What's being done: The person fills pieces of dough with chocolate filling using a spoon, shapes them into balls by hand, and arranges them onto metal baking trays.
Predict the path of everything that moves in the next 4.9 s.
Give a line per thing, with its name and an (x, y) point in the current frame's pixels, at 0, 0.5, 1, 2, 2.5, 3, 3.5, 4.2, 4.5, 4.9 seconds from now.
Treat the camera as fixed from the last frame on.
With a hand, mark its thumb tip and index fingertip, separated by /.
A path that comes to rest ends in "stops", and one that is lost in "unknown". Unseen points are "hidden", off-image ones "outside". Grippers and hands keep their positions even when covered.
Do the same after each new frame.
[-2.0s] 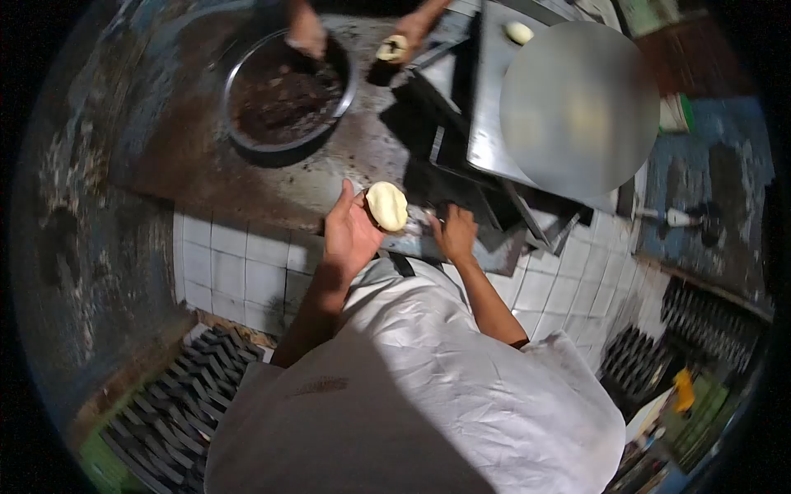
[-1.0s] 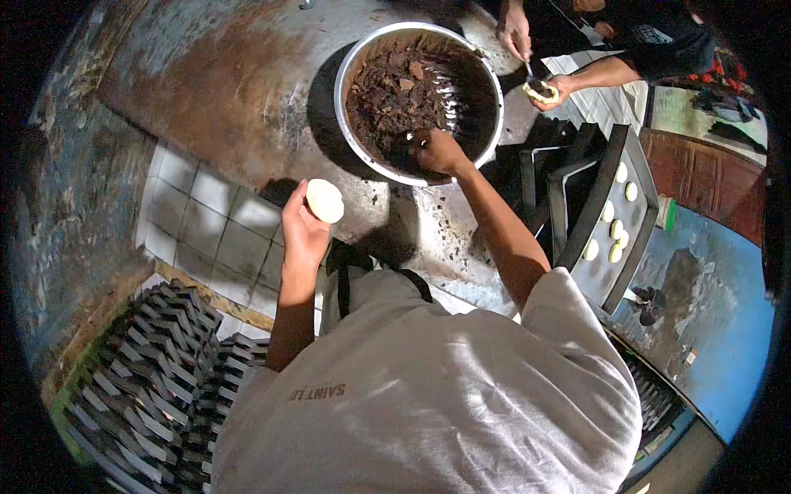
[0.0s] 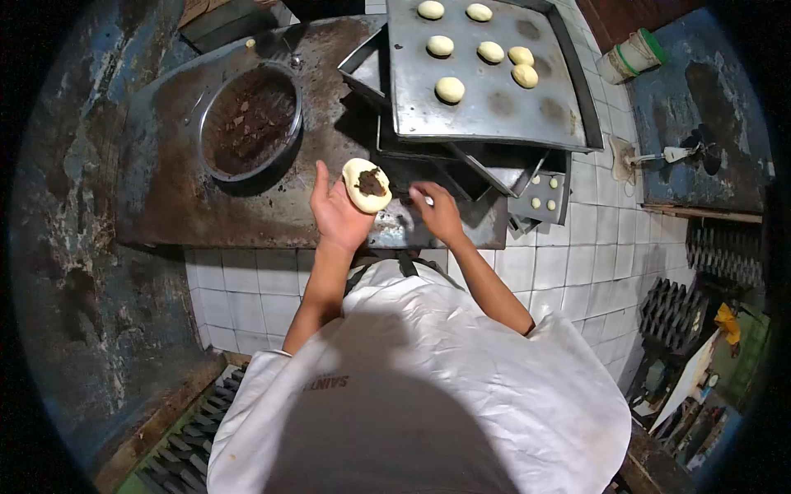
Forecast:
pale yellow dough piece: (366, 185) (383, 195) (315, 201) (249, 204) (284, 209) (394, 198) (507, 97) stops
pale yellow dough piece: (524, 75) (524, 75) (524, 75) (524, 75) (524, 75) (524, 75) (524, 75) (532, 78) (536, 79) (440, 141)
left hand: (318, 165)/(360, 157) (382, 219)/(374, 185) (274, 206)/(298, 184) (222, 204)/(231, 191) (247, 192)/(260, 190) (381, 169)/(410, 172) (350, 176)/(358, 167) (304, 222)/(306, 213) (386, 150)/(389, 142) (441, 130)/(442, 123)
right hand: (413, 192)/(416, 186) (397, 213)/(388, 178) (314, 210)/(316, 187) (233, 232)/(226, 213) (263, 214)/(265, 199) (393, 191)/(396, 174) (512, 118)/(514, 89) (512, 68)/(514, 53) (544, 74)/(542, 74) (461, 122)/(458, 126)

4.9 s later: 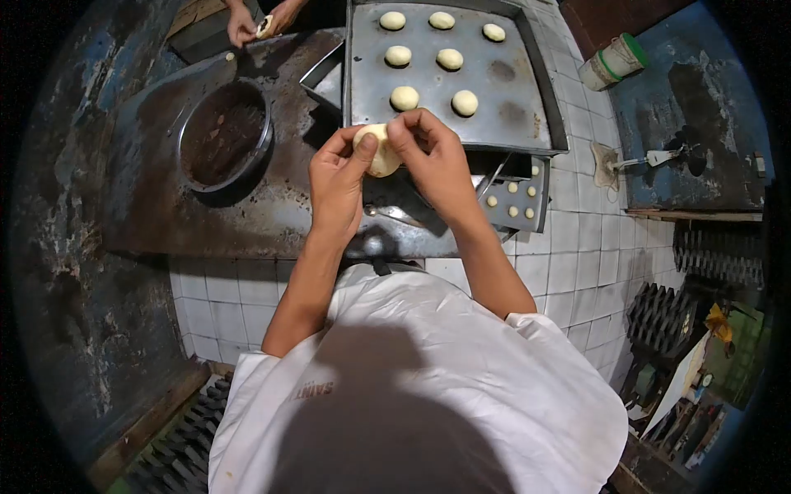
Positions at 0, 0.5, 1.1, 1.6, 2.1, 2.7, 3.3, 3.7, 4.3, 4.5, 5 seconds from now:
metal spoon: (392, 216) (389, 215) (386, 214) (236, 143) (234, 153) (322, 218) (386, 217) (392, 220) (400, 224) stops
pale yellow dough piece: (378, 149) (273, 187) (213, 200) (180, 216) (180, 219) (250, 184) (320, 207) (330, 208) (224, 204) (195, 219) (175, 228)
left hand: (370, 138)/(375, 131) (261, 175)/(268, 174) (199, 197)/(211, 192) (176, 219)/(181, 210) (171, 221)/(179, 214) (231, 178)/(244, 167) (279, 192)/(311, 180) (322, 213)/(322, 189) (218, 201)/(227, 184) (195, 227)/(207, 197) (166, 210)/(190, 198)
right hand: (388, 129)/(390, 133) (269, 164)/(285, 170) (395, 221)/(396, 208) (242, 136)/(245, 134) (236, 151)/(243, 148) (327, 215)/(334, 215) (398, 219)/(404, 214) (336, 226)/(330, 185) (253, 223)/(241, 201) (217, 211)/(218, 197) (194, 221)/(185, 207)

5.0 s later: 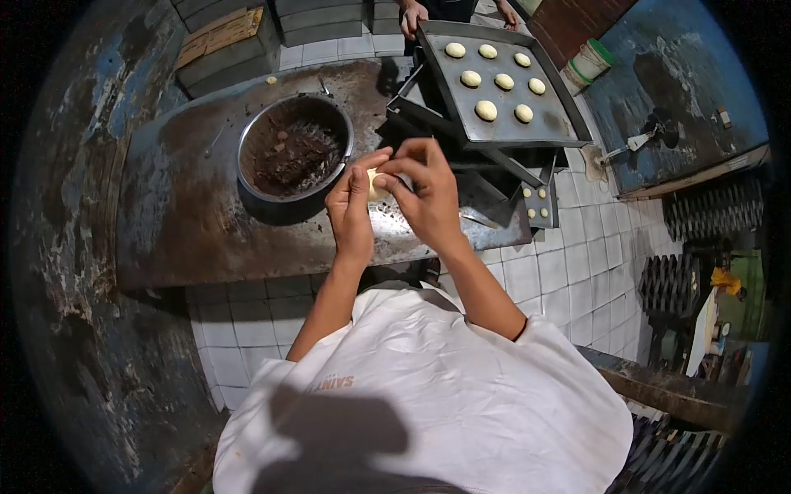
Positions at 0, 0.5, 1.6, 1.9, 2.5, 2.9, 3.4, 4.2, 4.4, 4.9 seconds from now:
metal spoon: (477, 221) (477, 221) (477, 221) (477, 221) (477, 221) (477, 221) (477, 221) (468, 214) (465, 213) (459, 208)
pale yellow dough piece: (374, 184) (363, 190) (547, 114) (567, 108) (589, 105) (609, 102) (609, 102) hidden hidden hidden
pale yellow dough piece: hidden hidden hidden hidden hidden (540, 123) (503, 135) (538, 151) (500, 163) (386, 218)
left hand: (358, 166)/(384, 159) (346, 178)/(361, 168) (567, 158)/(563, 156) (479, 160)/(477, 152) (424, 203)/(424, 196) (389, 233)/(388, 227) (489, 143)/(490, 140) (544, 150)/(539, 144) (501, 153)/(502, 150) (369, 200)/(377, 200)
right hand: (387, 183)/(386, 164) (376, 201)/(374, 183) (553, 168)/(538, 166) (569, 119)/(571, 108) (533, 104)/(530, 81) (570, 173)/(567, 181) (518, 147)/(514, 136) (555, 135)/(548, 136) (514, 140)/(509, 147) (475, 221)/(474, 211)

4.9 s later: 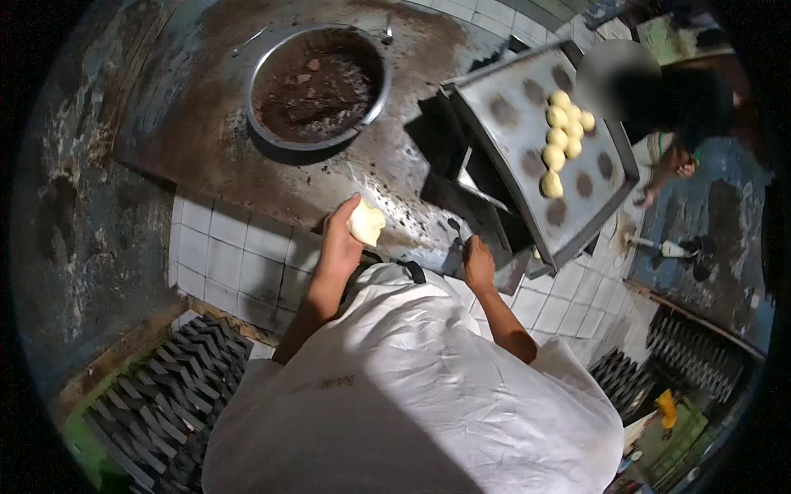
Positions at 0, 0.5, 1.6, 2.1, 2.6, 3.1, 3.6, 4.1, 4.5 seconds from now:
metal spoon: (459, 231) (331, 105) (457, 245) hidden hidden hidden (468, 247) stops
pale yellow dough piece: (365, 222) (265, 182) (441, 199) (476, 235) (446, 217) (400, 221) (347, 203) (332, 179) (354, 195)
left hand: (354, 196)/(365, 197) (240, 166)/(256, 165) (418, 172)/(450, 176) (472, 220)/(478, 213) (446, 234)/(442, 207) (388, 242)/(415, 200) (330, 193)/(355, 157) (305, 181)/(327, 166) (332, 193)/(350, 188)
right hand: (466, 253)/(471, 243) (347, 103)/(342, 98) (469, 252)/(470, 255) (512, 256)/(493, 225) (471, 242)/(471, 223) (405, 229)/(416, 214) (348, 214)/(357, 203) (334, 226)/(327, 190) (352, 212)/(364, 187)

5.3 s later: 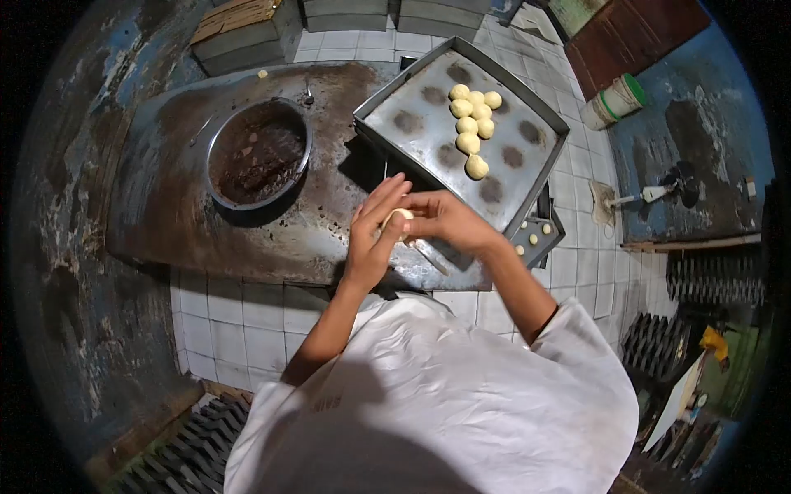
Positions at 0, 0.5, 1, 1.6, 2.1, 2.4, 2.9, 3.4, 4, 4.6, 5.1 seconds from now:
metal spoon: (429, 257) (429, 257) (429, 257) (429, 257) (420, 249) (414, 244) (271, 172) (248, 189) (404, 249) hidden hidden
pale yellow dough piece: (399, 224) (410, 127) stops
pale yellow dough piece: (476, 167) (476, 167) (476, 167) (442, 179) (367, 232) (305, 247) (241, 241) (250, 224) (360, 212) (399, 235) (364, 233)
left hand: (402, 213)/(408, 191) (273, 306)/(277, 295) (289, 288)/(292, 279) (459, 187)/(454, 180) (338, 223)/(359, 212) (279, 226)/(288, 226) (208, 233)/(218, 227) (219, 219)/(227, 211) (327, 203)/(350, 191) (389, 246)/(390, 228) (361, 234)/(349, 219)
right hand: (401, 225)/(390, 215) (408, 115)/(417, 122) (458, 137)/(464, 116) (485, 180)/(473, 182) (397, 216)/(379, 222) (423, 258)/(425, 247) (276, 170)/(277, 168) (257, 189)/(265, 188) (411, 259)/(415, 260) (415, 253)/(410, 218) (382, 262)/(378, 231)

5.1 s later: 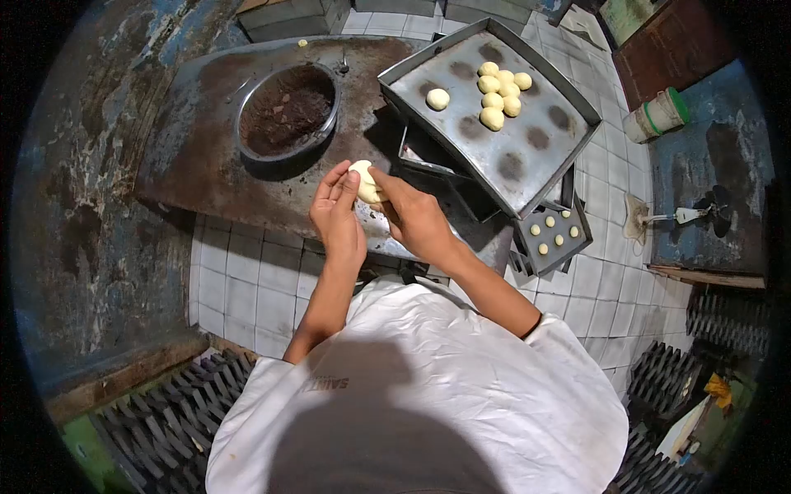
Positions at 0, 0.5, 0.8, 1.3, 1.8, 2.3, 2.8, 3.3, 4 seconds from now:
pale yellow dough piece: (366, 182) (301, 173) (266, 174) (265, 173) (281, 177) (353, 184) (516, 152) (514, 160) (511, 170)
left hand: (358, 176)/(350, 163) (289, 170)/(293, 153) (247, 154)/(261, 153) (256, 164)/(271, 159) (269, 155)/(281, 154) (343, 149)/(365, 158) (381, 176)/(394, 172) (303, 202)/(310, 195) (402, 158)/(408, 153)
right hand: (376, 207)/(374, 174) (296, 170)/(305, 162) (265, 181)/(266, 165) (256, 184)/(257, 164) (274, 172)/(281, 156) (356, 172)/(377, 151) (507, 169)/(522, 146) (496, 131)/(519, 122) (502, 118)/(495, 117)

